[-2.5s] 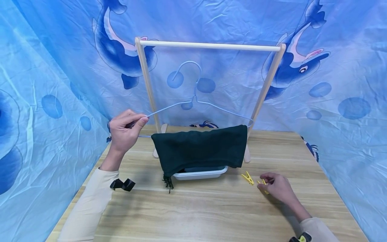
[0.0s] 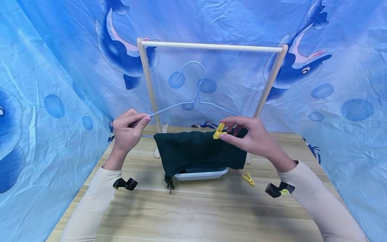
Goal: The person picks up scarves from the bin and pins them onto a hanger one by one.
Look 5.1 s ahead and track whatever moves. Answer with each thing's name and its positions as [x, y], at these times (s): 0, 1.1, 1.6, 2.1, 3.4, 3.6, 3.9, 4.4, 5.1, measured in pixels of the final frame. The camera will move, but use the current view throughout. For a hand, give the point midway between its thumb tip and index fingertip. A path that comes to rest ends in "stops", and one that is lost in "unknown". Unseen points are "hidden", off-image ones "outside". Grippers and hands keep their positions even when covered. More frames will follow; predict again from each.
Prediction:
yellow clothespin: [219, 131] [171, 126] [164, 129] [163, 133] [161, 129] stops
right hand: [219, 130] [169, 123] [161, 125] [158, 129] [162, 124] [173, 122] [194, 121] [230, 127] [253, 151]

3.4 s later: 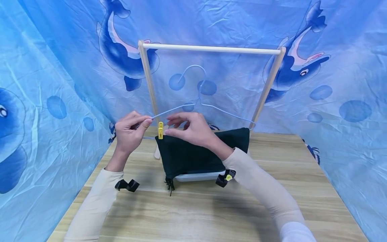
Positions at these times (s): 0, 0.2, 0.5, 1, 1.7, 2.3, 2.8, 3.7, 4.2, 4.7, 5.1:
yellow clothespin: [249, 179] [249, 179] [249, 179] [249, 179] [249, 179] [249, 179] [250, 179] [249, 176] [249, 173] [257, 165] [263, 155]
right hand: [162, 126] [173, 124] [193, 122] [229, 129] [252, 152] [246, 171] [243, 176] [243, 177] [245, 175] [254, 165] [261, 156]

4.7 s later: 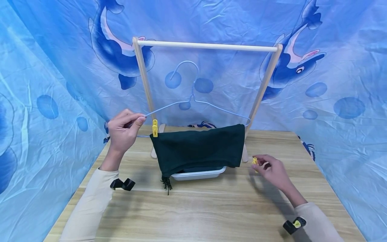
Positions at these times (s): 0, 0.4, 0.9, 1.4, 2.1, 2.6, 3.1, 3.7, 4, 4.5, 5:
yellow clothespin: [255, 163] [261, 154] [264, 140] [262, 127] [252, 126] [249, 127] [247, 129] stops
right hand: [251, 162] [258, 154] [264, 140] [264, 130] [256, 127] [252, 126] [250, 128] [245, 129] [245, 127] [246, 126] [247, 114]

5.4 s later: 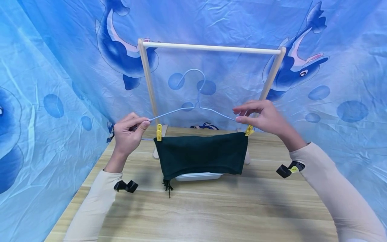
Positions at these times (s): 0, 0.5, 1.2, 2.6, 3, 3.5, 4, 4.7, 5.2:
light blue wire hanger: [198, 108] [198, 107] [198, 106] [208, 98] [220, 93] [236, 83] [248, 73] [254, 49] [247, 49]
dark green scarf: [201, 155] [201, 154] [202, 154] [210, 150] [220, 147] [233, 142] [243, 136] [248, 121] [243, 114]
yellow clothespin: [159, 132] [160, 132] [160, 132] [168, 123] [178, 117] [189, 108] [199, 96] [205, 76] [206, 72]
yellow clothespin: [249, 130] [249, 132] [249, 132] [258, 130] [271, 127] [289, 125] [301, 121] [307, 104] [294, 98]
left hand: [145, 122] [146, 121] [147, 122] [142, 112] [132, 102] [144, 100] [151, 99] stops
right hand: [233, 115] [226, 119] [227, 119] [237, 112] [250, 108] [267, 101] [280, 93] [286, 73] [275, 68]

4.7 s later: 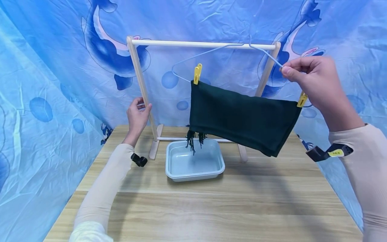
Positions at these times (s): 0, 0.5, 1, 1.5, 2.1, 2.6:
light blue wire hanger: [247, 44] [240, 45] [232, 56] [226, 67] [221, 75] [220, 75]
dark green scarf: [243, 120] [238, 112] [232, 115] [226, 123] [221, 125] [220, 124]
yellow clothespin: [197, 74] [198, 70] [198, 76] [195, 85] [192, 91] [193, 89]
yellow clothespin: [302, 100] [289, 95] [275, 103] [267, 111] [260, 116] [257, 118]
right hand: [281, 69] [269, 64] [257, 75] [249, 85] [243, 92] [240, 95]

